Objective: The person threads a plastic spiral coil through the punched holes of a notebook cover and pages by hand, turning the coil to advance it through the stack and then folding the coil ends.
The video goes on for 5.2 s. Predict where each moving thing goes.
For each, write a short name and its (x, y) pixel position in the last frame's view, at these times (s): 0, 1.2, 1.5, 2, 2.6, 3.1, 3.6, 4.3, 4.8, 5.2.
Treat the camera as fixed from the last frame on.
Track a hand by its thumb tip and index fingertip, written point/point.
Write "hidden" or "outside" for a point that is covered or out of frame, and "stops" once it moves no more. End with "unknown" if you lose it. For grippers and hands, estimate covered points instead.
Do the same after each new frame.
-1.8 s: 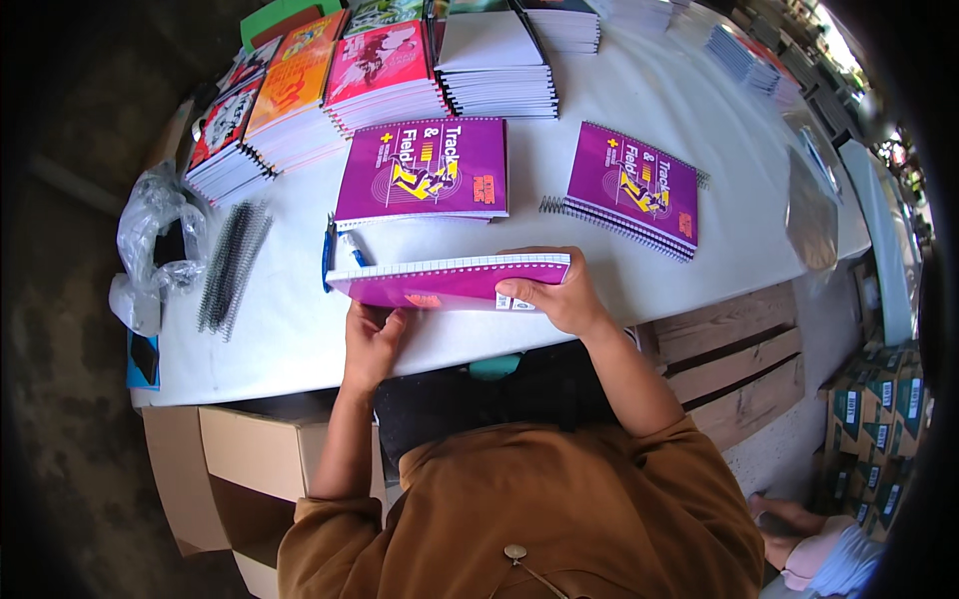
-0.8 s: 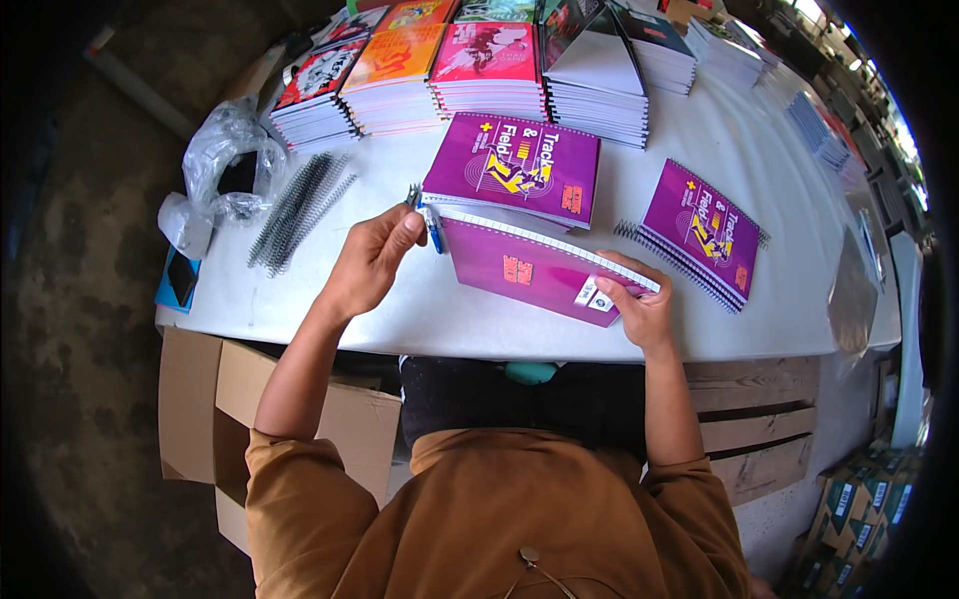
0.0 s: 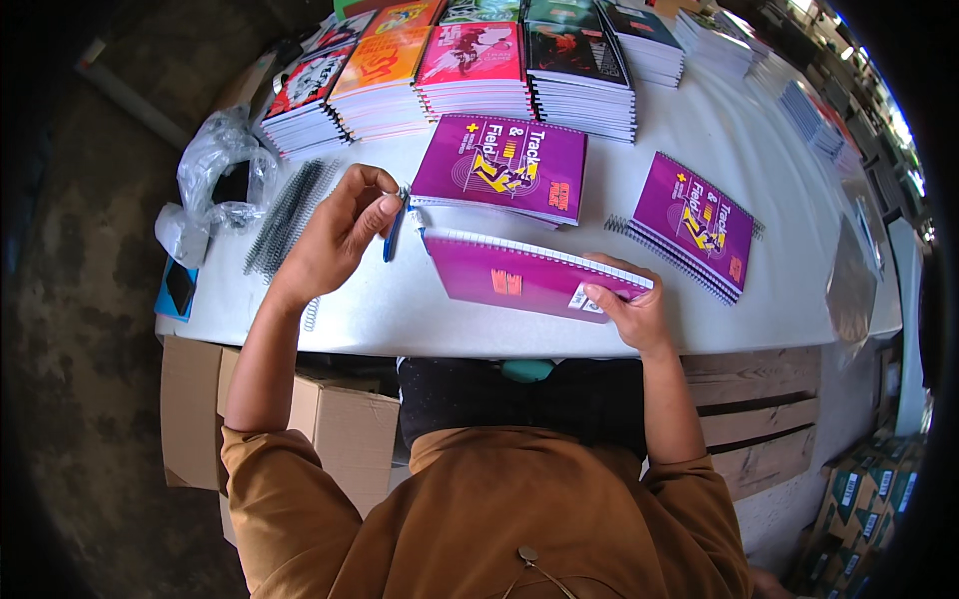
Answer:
purple Track & Field notebook: (527, 276) (531, 278) (524, 280) (517, 284) (507, 298) (509, 307) (512, 319) (513, 306) (456, 274) (478, 278)
black spiral coil: (318, 292) (410, 228) (409, 235) (409, 245) (387, 233) (375, 243) (390, 258) (455, 242) (441, 243) (454, 249)
left hand: (403, 213)/(396, 199) (426, 226)/(424, 240) (420, 244)/(425, 220) (412, 267)/(416, 238) (472, 344)/(442, 274) (494, 370)/(446, 277) (462, 317)/(390, 250) (546, 268)/(471, 225) (547, 396)/(524, 278) (537, 390)/(518, 299)
right hand: (587, 289)/(582, 261) (591, 299)/(579, 275) (573, 299)/(563, 274) (571, 306)/(560, 278) (569, 317)/(556, 287) (542, 326)/(539, 292) (535, 335)/(528, 300) (535, 321)/(528, 282) (517, 317)/(513, 280) (534, 318)/(523, 276)

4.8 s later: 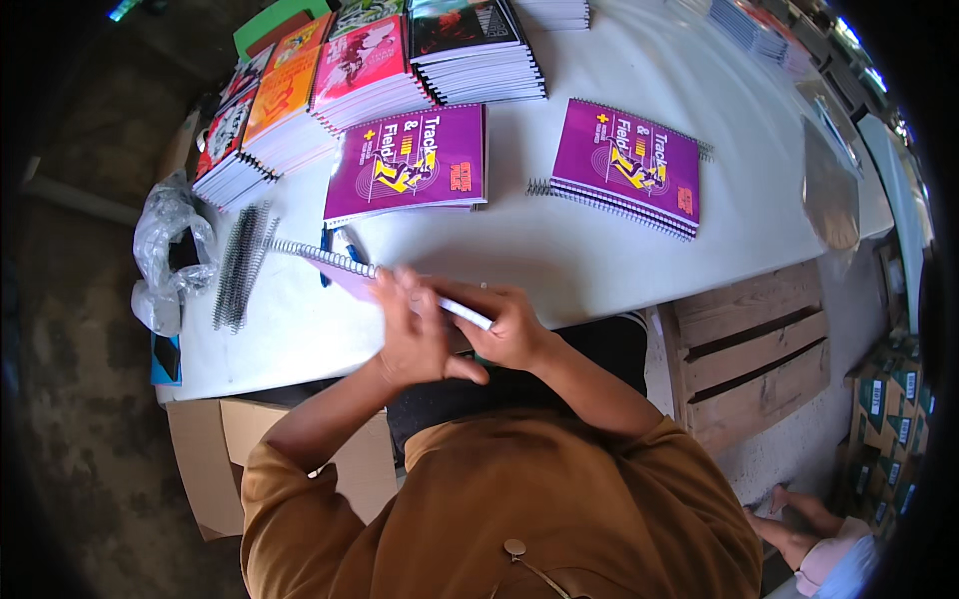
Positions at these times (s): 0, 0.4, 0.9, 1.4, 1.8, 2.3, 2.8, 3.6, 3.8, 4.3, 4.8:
purple Track & Field notebook: (375, 285) (399, 282) (379, 279) (338, 299) (647, 98) (634, 154) stops
purple Track & Field notebook: (408, 163) (408, 163) (408, 163) (408, 163) (408, 163) (413, 176) (472, 250) (479, 235) (485, 237) (479, 238) (481, 250)
black spiral coil: (345, 262) (361, 263) (373, 255) (331, 286) (661, 160) (625, 197) stops
black spiral coil: hidden hidden hidden hidden hidden hidden hidden (284, 252) (226, 208) (354, 217) (303, 237)
left hand: (495, 383)/(419, 278) (484, 379)/(423, 299) (506, 372)/(458, 284) (480, 299)/(489, 279) (575, 143)/(577, 122) (437, 211)/(429, 173) (273, 254)/(254, 245) (291, 224)/(286, 229) (216, 187)/(227, 196) (351, 218)/(357, 238) (365, 241)/(360, 224)
right hand: (443, 312)/(423, 279) (464, 307)/(432, 272) (442, 319)/(427, 264) (465, 306)/(453, 283) (715, 190)/(717, 157) (626, 251)/(640, 204) (525, 253)/(523, 236) (531, 237)/(522, 207) (539, 239)/(529, 205) (534, 242)/(523, 219) (533, 254)/(522, 233)

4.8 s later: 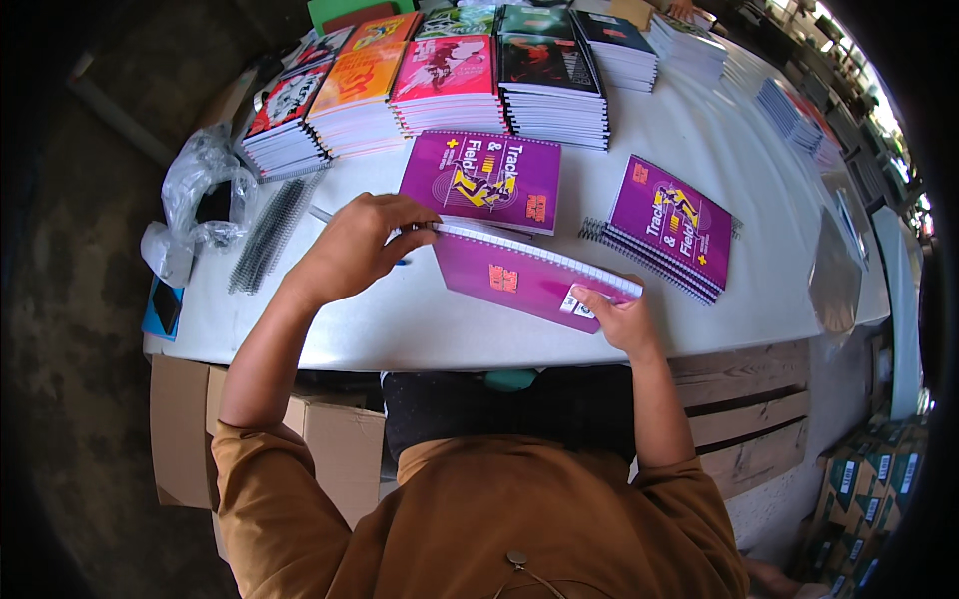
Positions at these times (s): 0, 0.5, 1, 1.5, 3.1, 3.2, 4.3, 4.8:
purple Track & Field notebook: (527, 279) (506, 298) (493, 320) (507, 337) (454, 301) (467, 326) (569, 327) (719, 148)
black spiral coil: (367, 225) (369, 223) (357, 241) (440, 279) (472, 276) (464, 277) (570, 283) (706, 217)
left hand: (429, 245)/(428, 227) (473, 298)/(423, 214) (457, 327)/(368, 235) (493, 386)/(459, 289) (474, 336)/(401, 272) (493, 365)/(449, 297) (571, 305)/(574, 257) (661, 197)/(680, 171)
right hand: (576, 291)/(570, 271) (559, 312)/(546, 288) (533, 349)/(530, 315) (527, 364)/(525, 326) (466, 353)/(459, 302) (468, 354)/(460, 294) (545, 317)/(559, 261) (746, 266)/(754, 259)

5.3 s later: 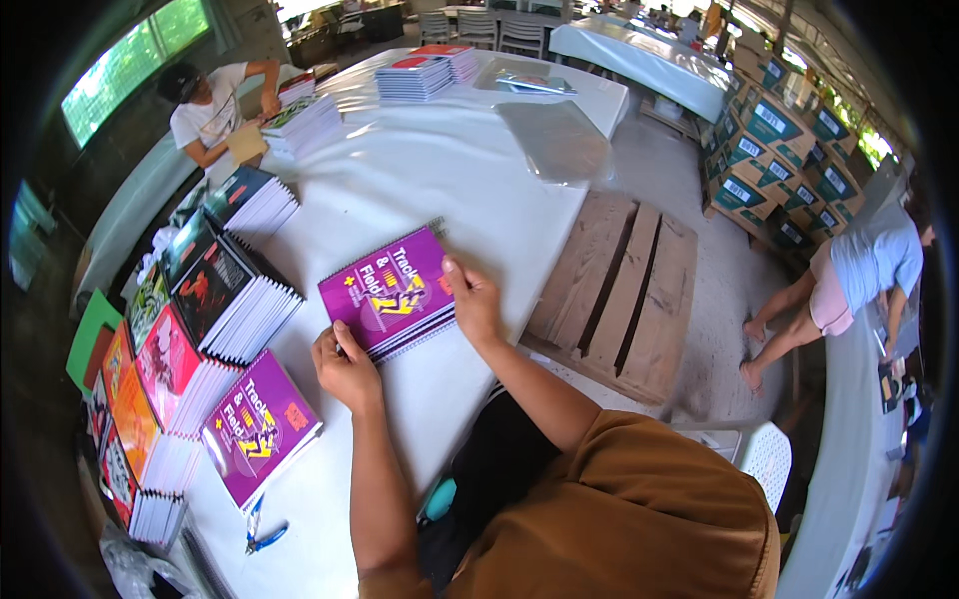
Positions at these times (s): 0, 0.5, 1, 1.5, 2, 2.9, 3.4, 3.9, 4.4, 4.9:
purple Track & Field notebook: (261, 428) (261, 428) (261, 428) (261, 428) (261, 428) (284, 455) (333, 475) (323, 475) (324, 469) (324, 467)
black spiral coil: hidden hidden hidden hidden hidden hidden hidden (203, 590) (265, 550) (242, 514)
left hand: (342, 325)/(334, 324) (321, 331)/(341, 347) (340, 325)/(329, 318) (347, 331)/(334, 318) (297, 410)/(266, 379) (272, 536)/(237, 516) (286, 533)/(269, 517) (188, 558)/(194, 564) (228, 531)/(224, 505) (245, 511)/(264, 516)
right hand: (444, 264)/(442, 261) (446, 258)/(455, 251) (445, 249)/(446, 253) (451, 263)/(454, 249) (472, 268)/(492, 235) (365, 427)/(339, 413) (358, 459)/(348, 451) (359, 444)/(334, 431) (358, 437)/(333, 424) (356, 436)/(332, 423)

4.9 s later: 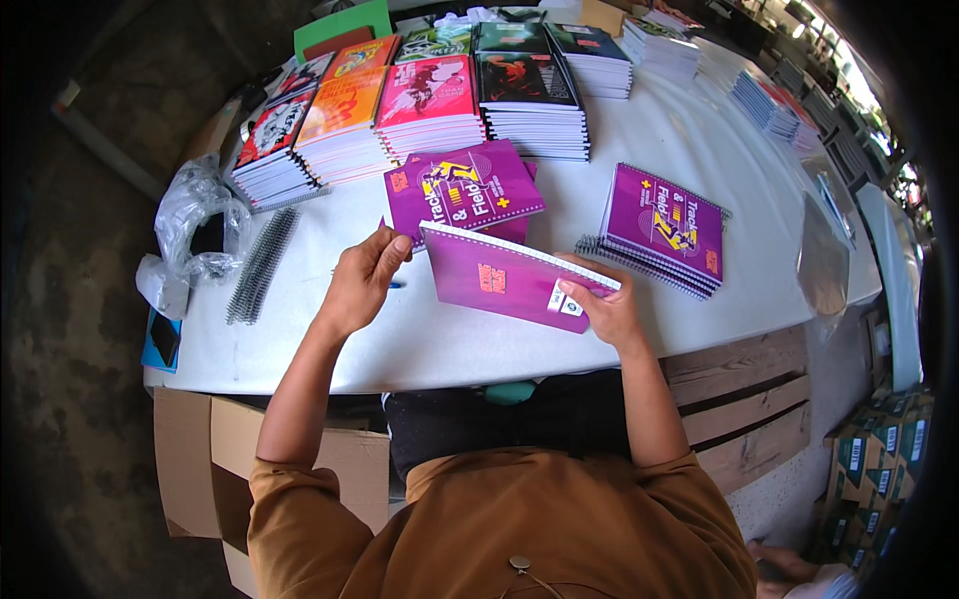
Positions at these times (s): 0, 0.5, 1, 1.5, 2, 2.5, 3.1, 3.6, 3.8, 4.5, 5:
purple Track & Field notebook: (512, 279) (505, 290) (507, 294) (489, 321) (486, 331) (445, 351) (476, 350) (462, 308) (460, 294) (503, 336) (667, 213)
black spiral coil: (393, 240) (362, 315) (402, 254) (363, 272) (359, 271) (368, 307) (395, 298) (422, 290) (450, 281) (415, 282) (664, 249)
left hand: (405, 240)/(405, 261) (391, 220)/(391, 256) (413, 261)/(409, 236) (420, 333)/(353, 265) (435, 360)/(377, 285) (443, 342)/(383, 307) (486, 358)/(419, 286) (528, 431)/(527, 363) (537, 435)/(543, 355) (562, 328)/(578, 280) (636, 242)/(640, 217)
right hand: (561, 285)/(554, 258) (561, 303)/(550, 277) (559, 300)/(546, 278) (542, 332)/(522, 307) (522, 358)/(513, 324) (500, 373)/(478, 343) (509, 356)/(492, 320) (515, 344)/(498, 306) (507, 343)/(506, 299) (543, 327)/(544, 289) (718, 288)/(720, 262)

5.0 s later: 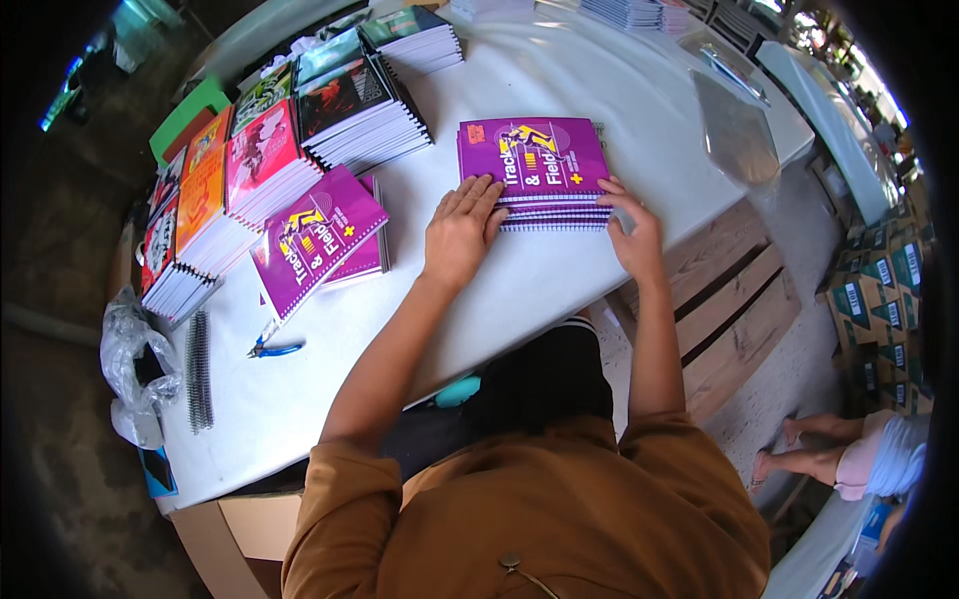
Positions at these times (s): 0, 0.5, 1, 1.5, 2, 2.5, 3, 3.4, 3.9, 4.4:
purple Track & Field notebook: (318, 241) (320, 263) (360, 331) (354, 329) (379, 319) (379, 321) (377, 326) (386, 326) (371, 346) (382, 353)
black spiral coil: hidden hidden hidden (201, 344) (270, 324) (272, 325) (268, 395) (275, 333) (240, 326) (259, 354)
left hand: (500, 207)/(493, 181) (315, 313)/(325, 282) (324, 354)/(310, 329) (216, 341)/(200, 340) (238, 329)/(248, 327) (276, 328)/(282, 337) (256, 315)/(277, 342) (292, 350)/(283, 326) (367, 387)/(279, 334) (294, 342)/(223, 303)
right hand: (616, 213)/(606, 187) (484, 284)/(479, 231) (406, 341)/(397, 319) (404, 331)/(381, 304) (416, 309)/(396, 287) (424, 308)/(409, 287) (430, 314)/(409, 300) (428, 320)/(413, 301) (432, 339)/(398, 322) (439, 341)/(414, 326)

